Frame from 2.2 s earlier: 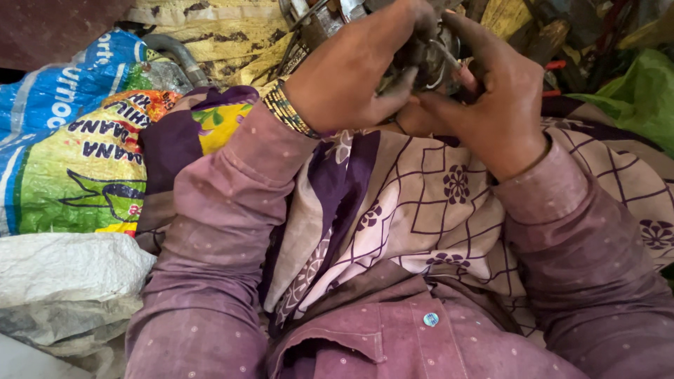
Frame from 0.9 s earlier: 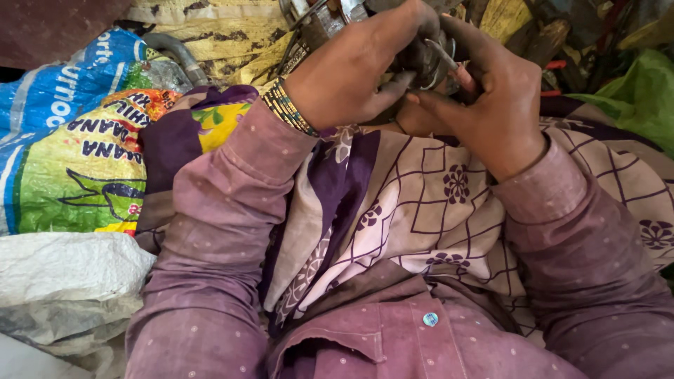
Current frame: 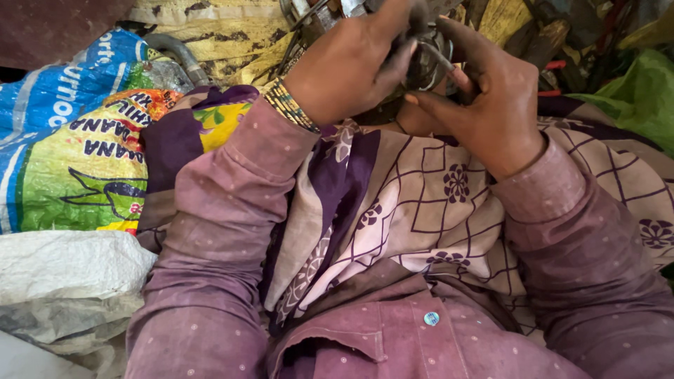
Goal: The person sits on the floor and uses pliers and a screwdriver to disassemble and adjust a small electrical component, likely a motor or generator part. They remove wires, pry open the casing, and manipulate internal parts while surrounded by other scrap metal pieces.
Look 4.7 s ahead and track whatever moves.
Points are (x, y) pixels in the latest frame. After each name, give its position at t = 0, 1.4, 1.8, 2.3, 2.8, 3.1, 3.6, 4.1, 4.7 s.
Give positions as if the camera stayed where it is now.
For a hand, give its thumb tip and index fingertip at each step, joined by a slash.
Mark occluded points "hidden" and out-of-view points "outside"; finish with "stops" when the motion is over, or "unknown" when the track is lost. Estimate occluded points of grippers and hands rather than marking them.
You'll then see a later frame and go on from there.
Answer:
left hand: (410, 58)/(417, 19) (409, 72)/(418, 32) (404, 77)/(417, 34) (409, 73)/(422, 33) (405, 76)/(419, 29) (412, 64)/(420, 26) (410, 71)/(421, 29) (412, 73)/(424, 31) (410, 66)/(419, 24)

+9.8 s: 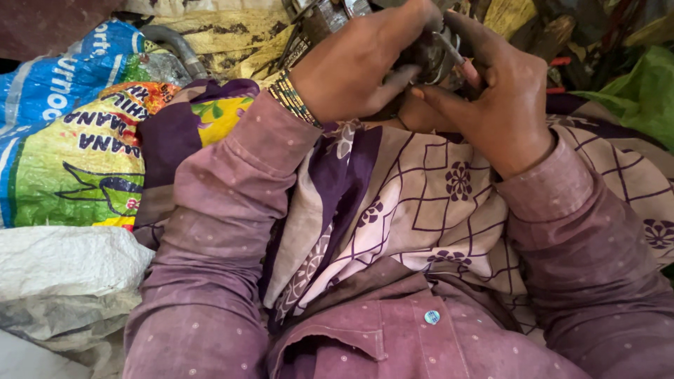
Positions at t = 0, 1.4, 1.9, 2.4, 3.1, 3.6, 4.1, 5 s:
left hand: (413, 72)/(428, 25) (406, 74)/(420, 31) (414, 66)/(418, 32) (416, 69)/(424, 26) (419, 67)/(422, 25) (411, 79)/(421, 39) (409, 68)/(417, 34) (421, 53)/(420, 11)

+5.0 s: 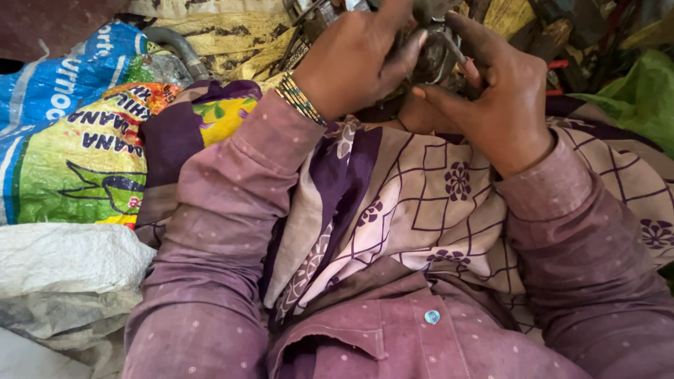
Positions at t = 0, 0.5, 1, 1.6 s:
red-handled screwdriver: (471, 72) (485, 48) (524, 73) (427, 40)
motor rotor with round metal end cap: (432, 53) (408, 41) outside outside
left hand: (421, 52)/(421, 9) (411, 37)/(404, 13) outside outside
right hand: (424, 88)/(455, 21) (456, 66)/(479, 48) (540, 8)/(522, 8) (457, 135)/(451, 63)

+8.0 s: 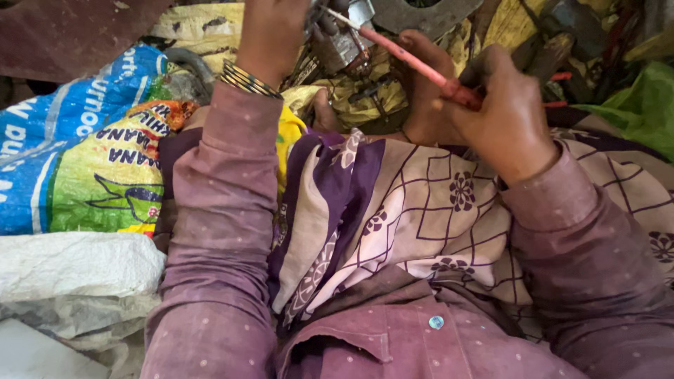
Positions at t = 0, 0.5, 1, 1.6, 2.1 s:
red-handled screwdriver: (413, 61) (413, 66) (426, 76) (435, 82) (438, 85)
small motor with laminated core and wires: hidden (349, 37) (361, 28) (355, 27) (353, 28)
right hand: (440, 99)/(479, 75) (444, 104)/(461, 81) (442, 98)/(448, 84) (442, 96)/(469, 82) (441, 103)/(465, 81)

